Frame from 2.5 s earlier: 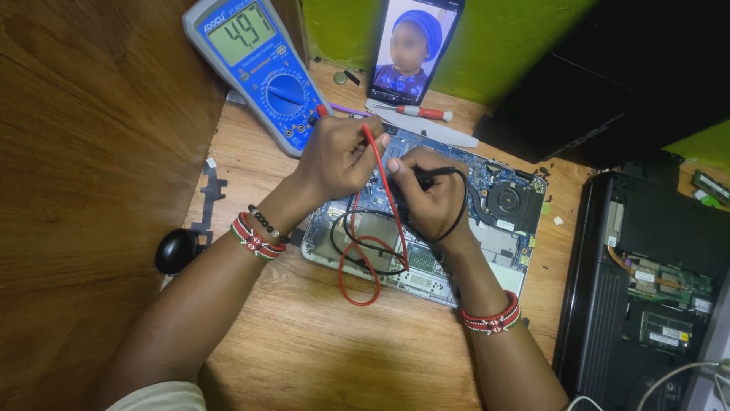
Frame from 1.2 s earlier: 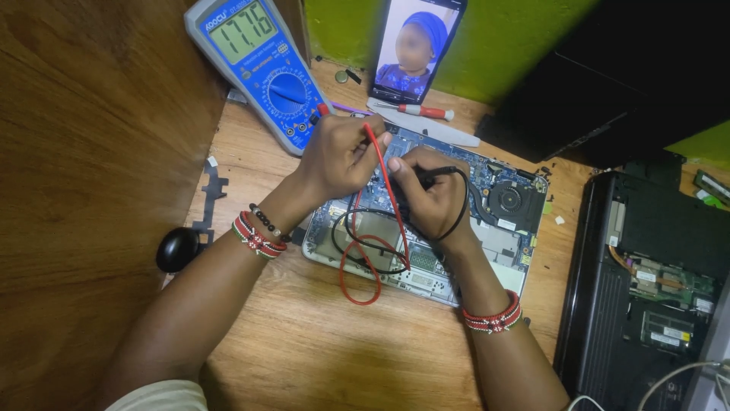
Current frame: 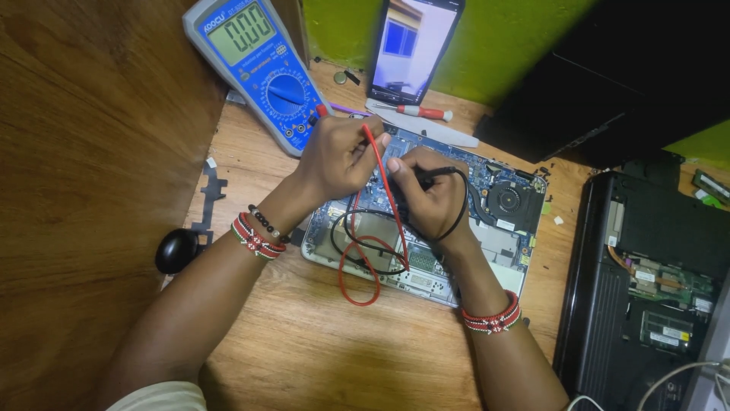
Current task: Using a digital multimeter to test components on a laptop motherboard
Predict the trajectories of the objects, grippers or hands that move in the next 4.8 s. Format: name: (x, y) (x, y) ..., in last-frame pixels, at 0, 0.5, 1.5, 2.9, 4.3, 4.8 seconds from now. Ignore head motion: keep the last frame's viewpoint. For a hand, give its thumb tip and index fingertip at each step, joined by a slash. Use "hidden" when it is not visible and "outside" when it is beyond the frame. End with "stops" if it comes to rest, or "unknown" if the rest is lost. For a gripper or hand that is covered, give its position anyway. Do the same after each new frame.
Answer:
black multimeter probe with lead: (425, 175) (426, 175) (425, 174) (468, 152) hidden hidden
right hand: (390, 156)/(397, 182) (390, 155)/(395, 182) (389, 154)/(395, 183) (458, 130)/(446, 146) unknown

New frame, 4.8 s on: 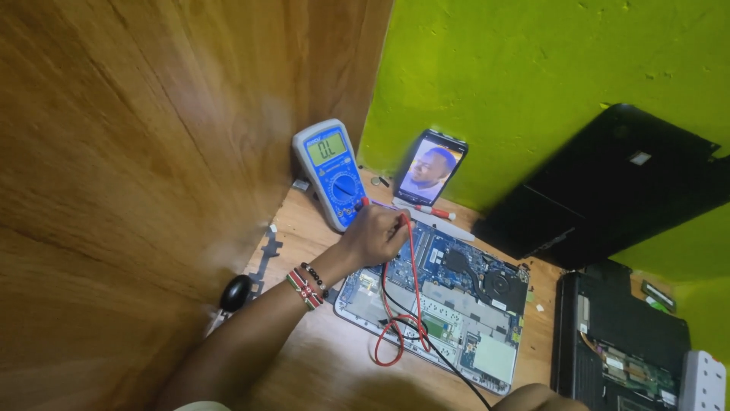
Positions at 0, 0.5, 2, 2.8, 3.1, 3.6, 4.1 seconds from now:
black multimeter probe with lead: hidden hidden outside (546, 349) (529, 299) (515, 283) (521, 287)

